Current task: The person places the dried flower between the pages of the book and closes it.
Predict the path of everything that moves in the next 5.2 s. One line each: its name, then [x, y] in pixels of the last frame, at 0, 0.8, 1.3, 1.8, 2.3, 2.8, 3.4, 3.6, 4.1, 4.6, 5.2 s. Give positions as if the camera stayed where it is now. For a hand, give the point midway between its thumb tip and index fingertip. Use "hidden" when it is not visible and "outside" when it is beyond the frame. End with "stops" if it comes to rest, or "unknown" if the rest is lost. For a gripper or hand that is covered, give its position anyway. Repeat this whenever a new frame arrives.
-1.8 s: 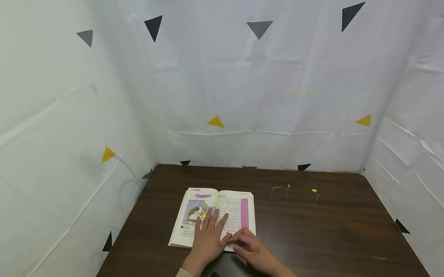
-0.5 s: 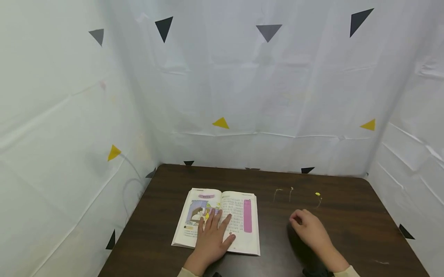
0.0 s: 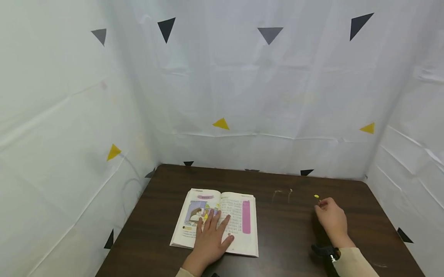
yellow dried flower: [318, 199] [314, 198] [313, 198] [322, 198] [323, 196] [325, 198] [283, 196] [271, 197] [248, 202] [237, 208] [233, 211]
right hand: [316, 202] [314, 204] [314, 204] [319, 202] [320, 201] [320, 202] [280, 201] [269, 203] [247, 207] [236, 212] [232, 216]

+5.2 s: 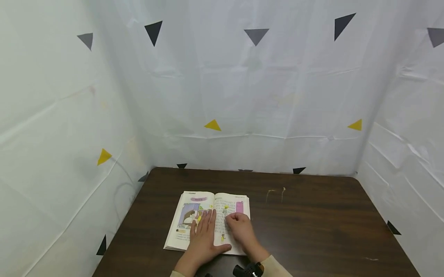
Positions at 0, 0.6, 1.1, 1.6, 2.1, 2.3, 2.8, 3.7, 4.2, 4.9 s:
yellow dried flower: [225, 211] [215, 214] [215, 214] [215, 214] hidden hidden hidden hidden hidden hidden
right hand: [226, 217] [230, 225] [243, 237] [243, 236] [244, 228] [243, 228] [244, 221] [246, 222] [240, 232] [238, 233]

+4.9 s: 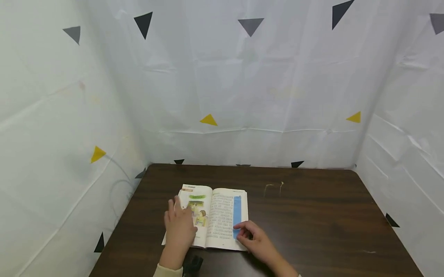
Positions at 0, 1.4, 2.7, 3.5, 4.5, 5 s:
dried flower with small pale bud: [280, 189] [280, 189] [281, 189] [273, 186] [273, 187] [265, 187]
right hand: [236, 229] [248, 226] [279, 193] [280, 193] [276, 194] [265, 196]

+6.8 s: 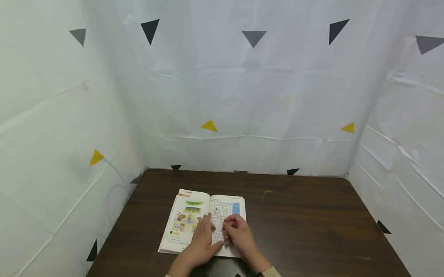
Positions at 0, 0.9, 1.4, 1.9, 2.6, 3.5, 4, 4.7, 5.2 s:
right hand: [225, 220] [218, 221] [218, 221] [235, 235] [239, 232] [240, 228] [229, 236] stops

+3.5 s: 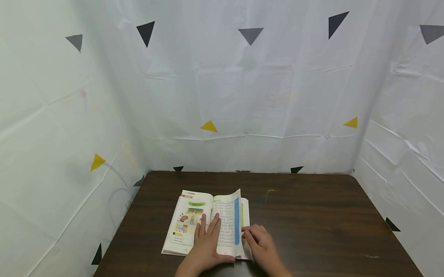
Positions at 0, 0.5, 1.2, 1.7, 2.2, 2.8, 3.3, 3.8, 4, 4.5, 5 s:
right hand: [243, 228] [232, 237] [232, 240] [233, 240] [233, 241] [233, 241] [234, 238] [247, 226] [252, 221] [260, 205] [267, 204]

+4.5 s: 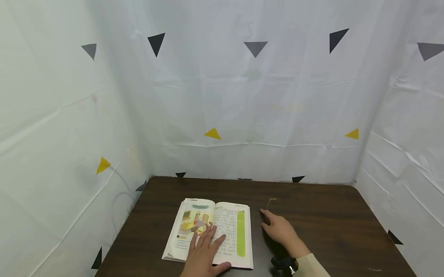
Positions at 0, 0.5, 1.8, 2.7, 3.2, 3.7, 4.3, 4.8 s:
dried flower with bent stem: [269, 202] [270, 202] [268, 200] [272, 200] [270, 206] [240, 210] [226, 216] hidden
left hand: [230, 244] [230, 244] [230, 244] [230, 244] [230, 244] [230, 244] [214, 235] unknown
right hand: [261, 213] [268, 212] [276, 210] [274, 210] [269, 216] [240, 225] [226, 231] unknown

